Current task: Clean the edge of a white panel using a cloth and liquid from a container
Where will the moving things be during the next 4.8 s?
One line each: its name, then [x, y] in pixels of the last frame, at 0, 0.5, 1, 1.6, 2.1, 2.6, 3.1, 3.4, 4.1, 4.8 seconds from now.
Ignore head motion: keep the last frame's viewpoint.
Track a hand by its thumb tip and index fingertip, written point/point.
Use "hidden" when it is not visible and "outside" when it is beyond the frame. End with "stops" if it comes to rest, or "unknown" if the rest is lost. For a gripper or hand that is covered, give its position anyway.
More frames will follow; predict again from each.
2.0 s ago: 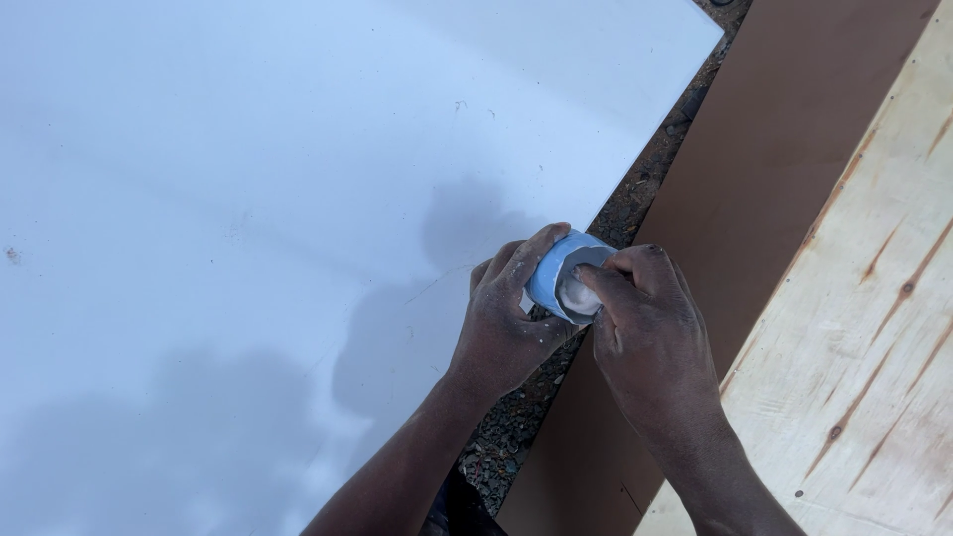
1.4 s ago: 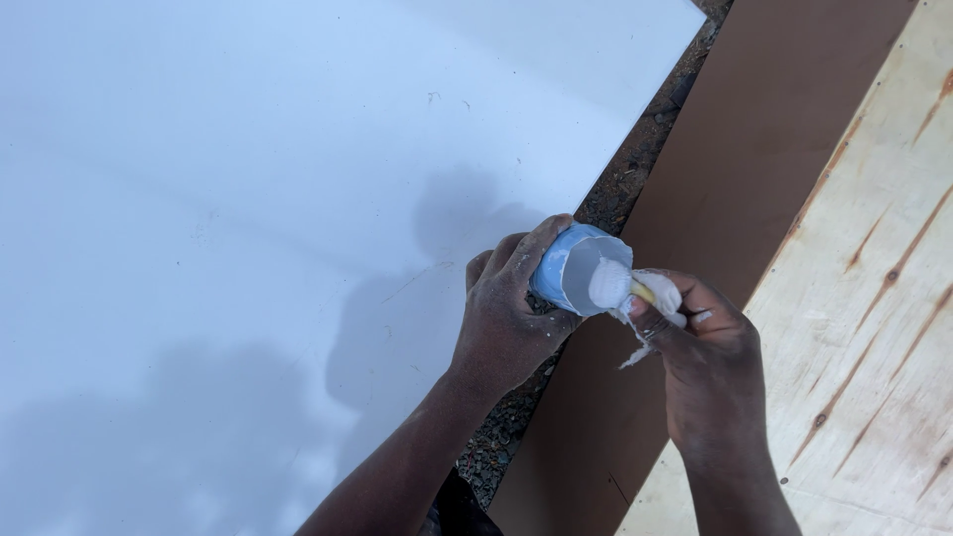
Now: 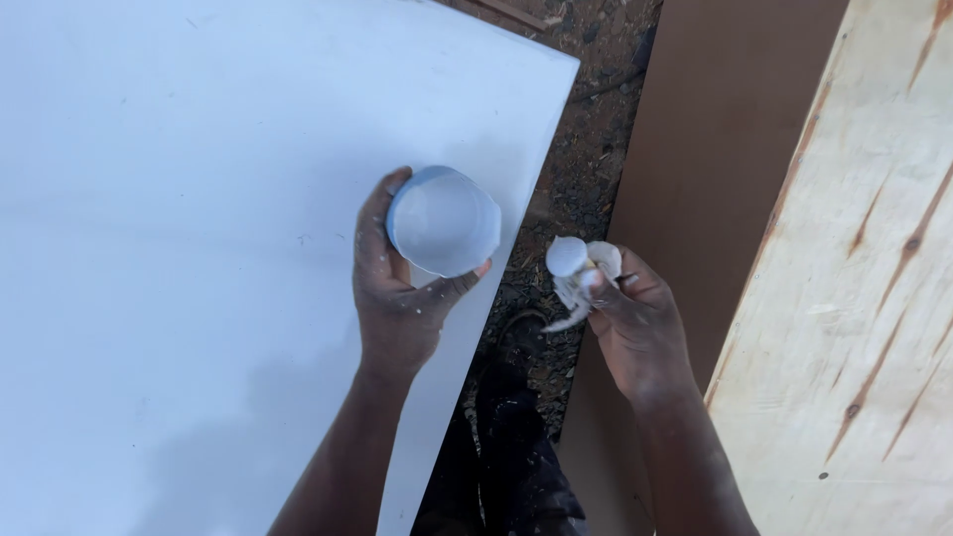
blue cut plastic container: [442, 222] [454, 115] [456, 115] [440, 129] [449, 121] [456, 122] [464, 127] [470, 128] [482, 128] [486, 131]
white cloth wad with yellow sponge: [581, 272] [519, 287] [609, 51] [558, 194] [590, 102] [590, 110] [602, 227] [653, 170] [676, 155] [573, 133]
left hand: [485, 271]/[398, 178] [508, 166]/[411, 69] [514, 162]/[414, 74] [510, 165]/[391, 74] [521, 152]/[403, 66] [525, 154]/[409, 65] [522, 162]/[416, 77] [518, 178]/[430, 85] [521, 180]/[439, 85] [525, 177]/[443, 85]
right hand: [590, 276]/[580, 254] [508, 300]/[515, 288] [600, 50]/[612, 38] [558, 196]/[549, 194] [615, 105]/[585, 83] [600, 110]/[583, 103] [607, 230]/[607, 218] [644, 179]/[648, 156] [701, 145]/[685, 136] [560, 131]/[602, 74]

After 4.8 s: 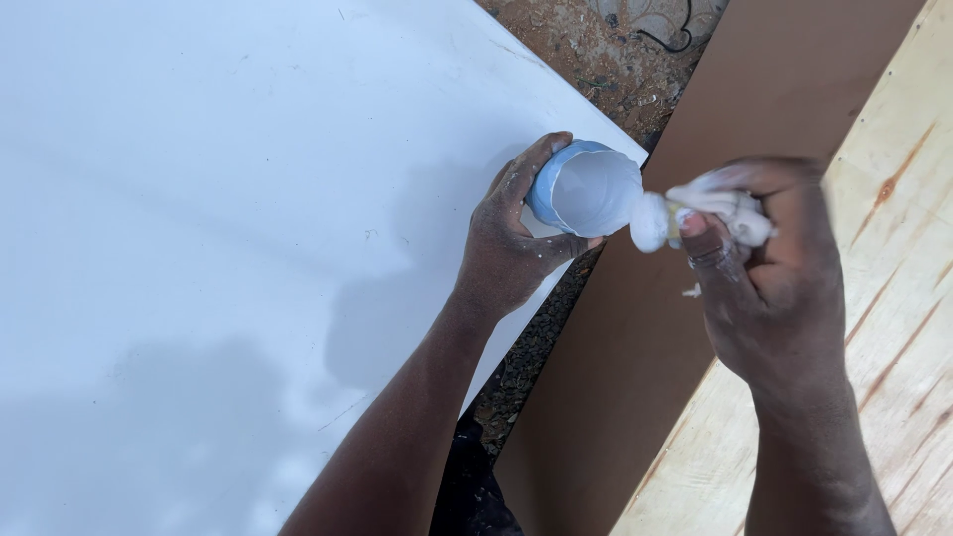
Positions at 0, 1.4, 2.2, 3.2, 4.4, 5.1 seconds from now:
blue cut plastic container: [585, 189] [586, 191] [576, 188] [576, 194] [550, 201] [549, 201]
white cloth wad with yellow sponge: [692, 219] [656, 207] [609, 213] [654, 207] [659, 200] [671, 193]
left hand: [604, 236]/[563, 141] [600, 240]/[572, 143] [589, 247]/[574, 145] [599, 243]/[558, 145] [577, 248]/[527, 155] [578, 248]/[528, 156]
right hand: [693, 216]/[722, 181] [659, 215]/[662, 187] [633, 208]/[601, 186] [654, 210]/[663, 191] [663, 201]/[668, 186] [663, 201]/[662, 183]

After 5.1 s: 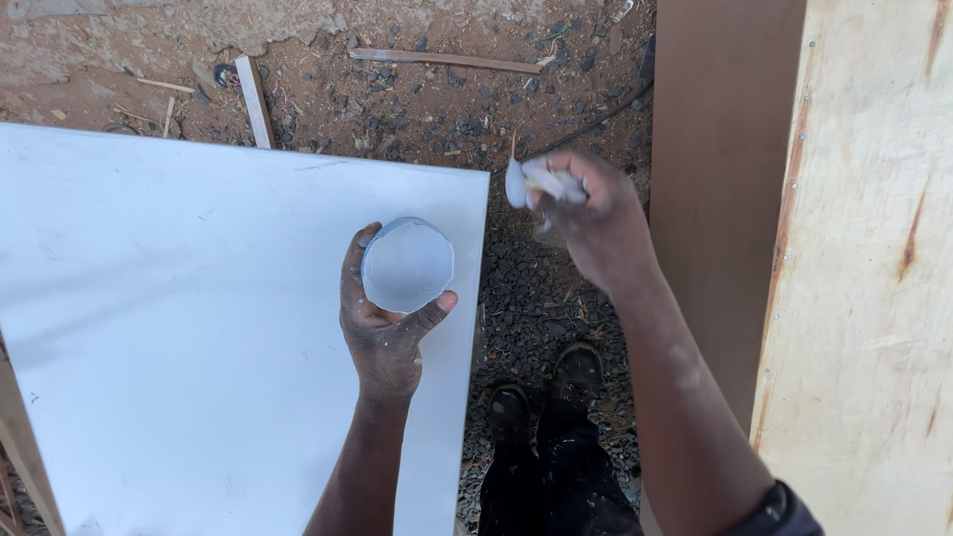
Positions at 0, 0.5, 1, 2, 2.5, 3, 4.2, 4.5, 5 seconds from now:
blue cut plastic container: [407, 265] [410, 263] [405, 264] outside outside outside outside outside outside
white cloth wad with yellow sponge: [538, 185] [544, 144] [534, 208] outside outside outside outside outside outside
left hand: [451, 295]/[374, 234] [455, 295]/[377, 231] [450, 294]/[368, 232] outside outside outside outside outside outside
right hand: [528, 201]/[528, 178] [538, 153]/[537, 130] [530, 222]/[528, 210] outside unknown

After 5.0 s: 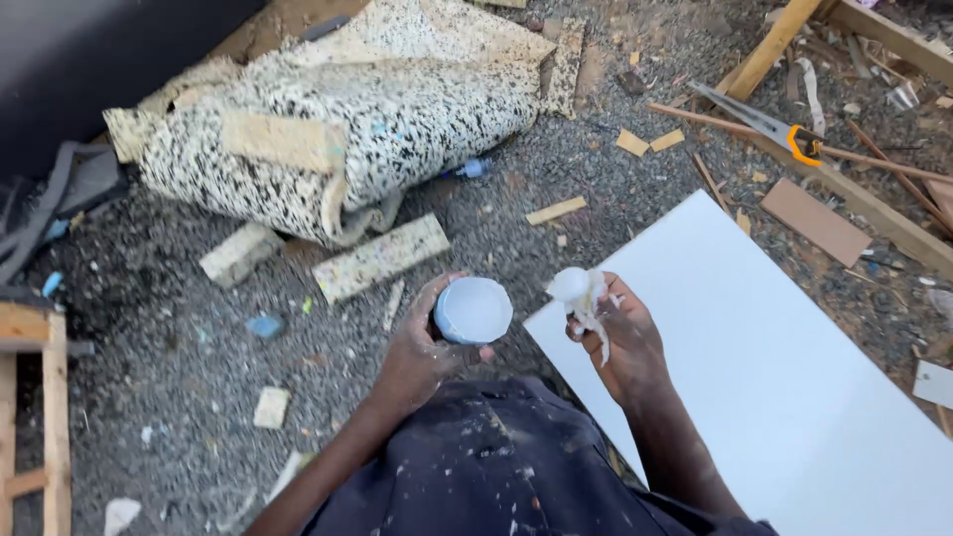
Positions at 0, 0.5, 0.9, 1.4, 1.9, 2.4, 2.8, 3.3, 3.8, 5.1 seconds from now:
blue cut plastic container: [474, 311] [400, 172] [499, 63] outside outside outside outside outside outside outside
white cloth wad with yellow sponge: [579, 295] [464, 187] [546, 81] outside outside outside outside outside outside outside
left hand: [501, 341]/[461, 268] [412, 193]/[401, 140] [507, 78]/[497, 42] outside outside outside outside outside outside outside
right hand: [597, 291]/[585, 285] [458, 196]/[472, 178] [530, 83]/[543, 72] outside outside outside outside outside outside outside

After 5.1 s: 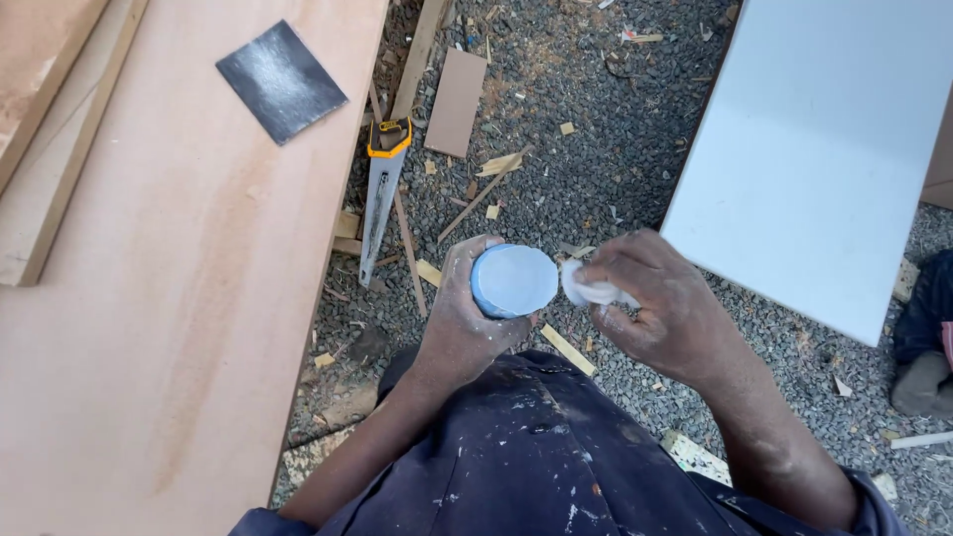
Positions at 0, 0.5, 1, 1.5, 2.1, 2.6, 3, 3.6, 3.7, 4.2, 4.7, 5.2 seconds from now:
blue cut plastic container: [514, 281] [461, 265] [399, 246] [394, 243] [389, 238] [324, 202] [134, 166] [87, 187] [86, 181] [91, 182] [88, 187] [86, 179]
white cloth wad with yellow sponge: [590, 287] [520, 283] [453, 260] [467, 255] [478, 287] [473, 263] [378, 242] [140, 132] [132, 126] [103, 137] [83, 138] [87, 132]
left hand: [531, 315]/[502, 239] [482, 298]/[466, 225] [418, 285]/[410, 206] [415, 281]/[410, 203] [408, 275]/[401, 198] [358, 239]/[322, 169] [192, 178]/[106, 150] [143, 193]/[49, 191] [139, 192]/[52, 190] [146, 200]/[57, 196] [145, 205]/[54, 201] [127, 233]/[25, 205]
right hand: [595, 298]/[581, 280] [532, 301]/[515, 283] [459, 276]/[448, 244] [472, 273]/[468, 257] [490, 295]/[480, 283] [469, 294]/[484, 263] [384, 248]/[398, 238] [152, 138]/[161, 127] [152, 134]/[150, 124] [123, 137]/[122, 129] [104, 144]/[107, 105] [253, 107]/[254, 131]

